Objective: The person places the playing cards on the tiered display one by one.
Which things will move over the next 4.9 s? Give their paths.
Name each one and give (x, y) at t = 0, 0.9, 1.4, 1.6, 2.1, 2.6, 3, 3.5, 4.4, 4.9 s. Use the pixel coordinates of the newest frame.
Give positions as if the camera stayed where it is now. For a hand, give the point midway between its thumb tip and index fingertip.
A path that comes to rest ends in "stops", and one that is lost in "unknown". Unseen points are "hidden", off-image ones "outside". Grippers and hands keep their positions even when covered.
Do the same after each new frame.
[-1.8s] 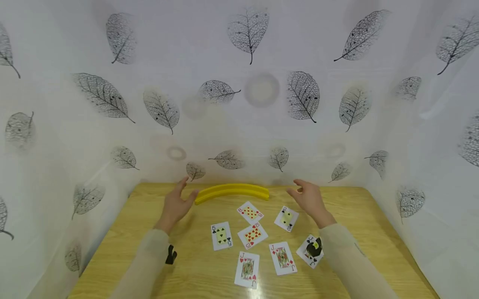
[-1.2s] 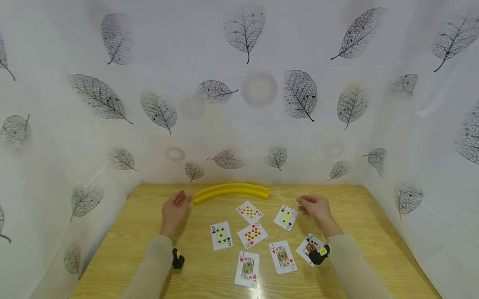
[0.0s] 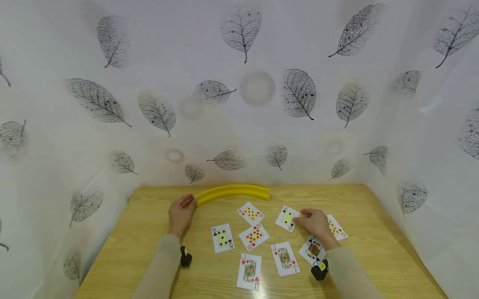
black five playing card: (287, 218) (288, 216) (287, 216) (287, 216) (287, 216) (287, 216) (287, 216) (286, 216) (280, 205) (264, 195)
right hand: (298, 216) (296, 216) (295, 216) (295, 215) (294, 213) (294, 214) (295, 215) (293, 213) (286, 204) (269, 192)

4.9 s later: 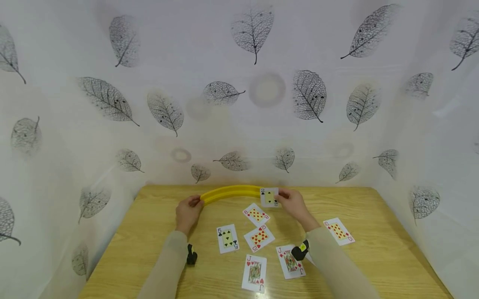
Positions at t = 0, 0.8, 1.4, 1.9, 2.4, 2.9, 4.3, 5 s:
black five playing card: (270, 198) (248, 189) (227, 185) (214, 185) (211, 185) stops
right hand: (275, 195) (252, 186) (233, 181) (220, 180) (216, 183) (215, 184) (214, 182) (223, 185)

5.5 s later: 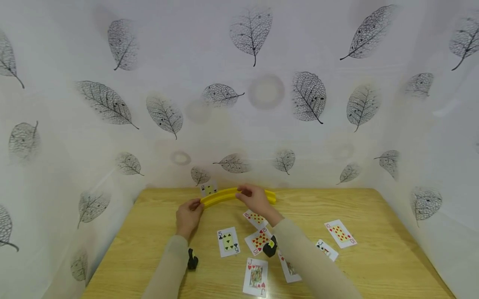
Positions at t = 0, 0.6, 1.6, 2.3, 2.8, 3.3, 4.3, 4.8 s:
right hand: (236, 193) (254, 205) (257, 215) (257, 219) stops

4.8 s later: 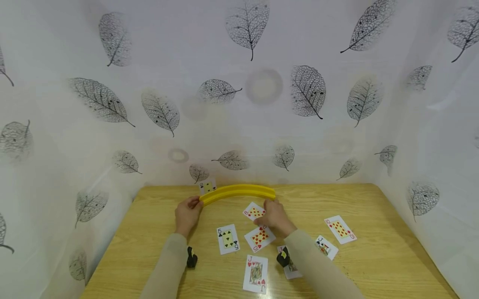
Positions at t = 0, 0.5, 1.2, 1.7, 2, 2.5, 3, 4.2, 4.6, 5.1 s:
nine of diamonds playing card: (255, 213) (254, 213) (254, 213) (253, 213) (253, 213) (255, 211) (256, 210) (248, 195) (238, 194) (225, 192)
right hand: (258, 216) (253, 212) (252, 211) (252, 212) (251, 212) (253, 211) (255, 211) (253, 194) (244, 193) (230, 191)

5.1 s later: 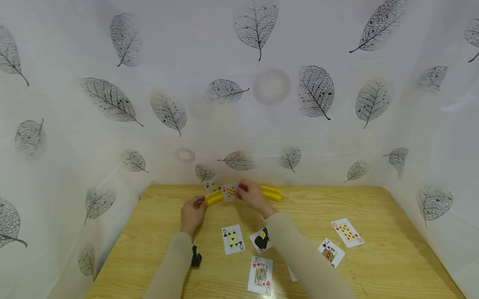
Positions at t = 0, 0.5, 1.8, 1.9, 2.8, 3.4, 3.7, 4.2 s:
nine of diamonds playing card: (231, 192) (224, 191) (216, 192) stops
right hand: (236, 191) (230, 190) (221, 189) (221, 190) (222, 191) (229, 199) (232, 207) (236, 225)

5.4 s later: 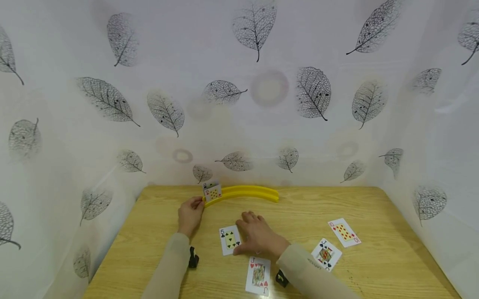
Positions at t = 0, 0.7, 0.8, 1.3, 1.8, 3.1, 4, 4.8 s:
nine of spades playing card: (231, 240) (231, 240) (231, 241) (230, 240) (231, 239) (232, 237) (237, 218) (238, 199)
right hand: (234, 237) (233, 239) (233, 240) (234, 239) (234, 239) (237, 226) (242, 211) (244, 194)

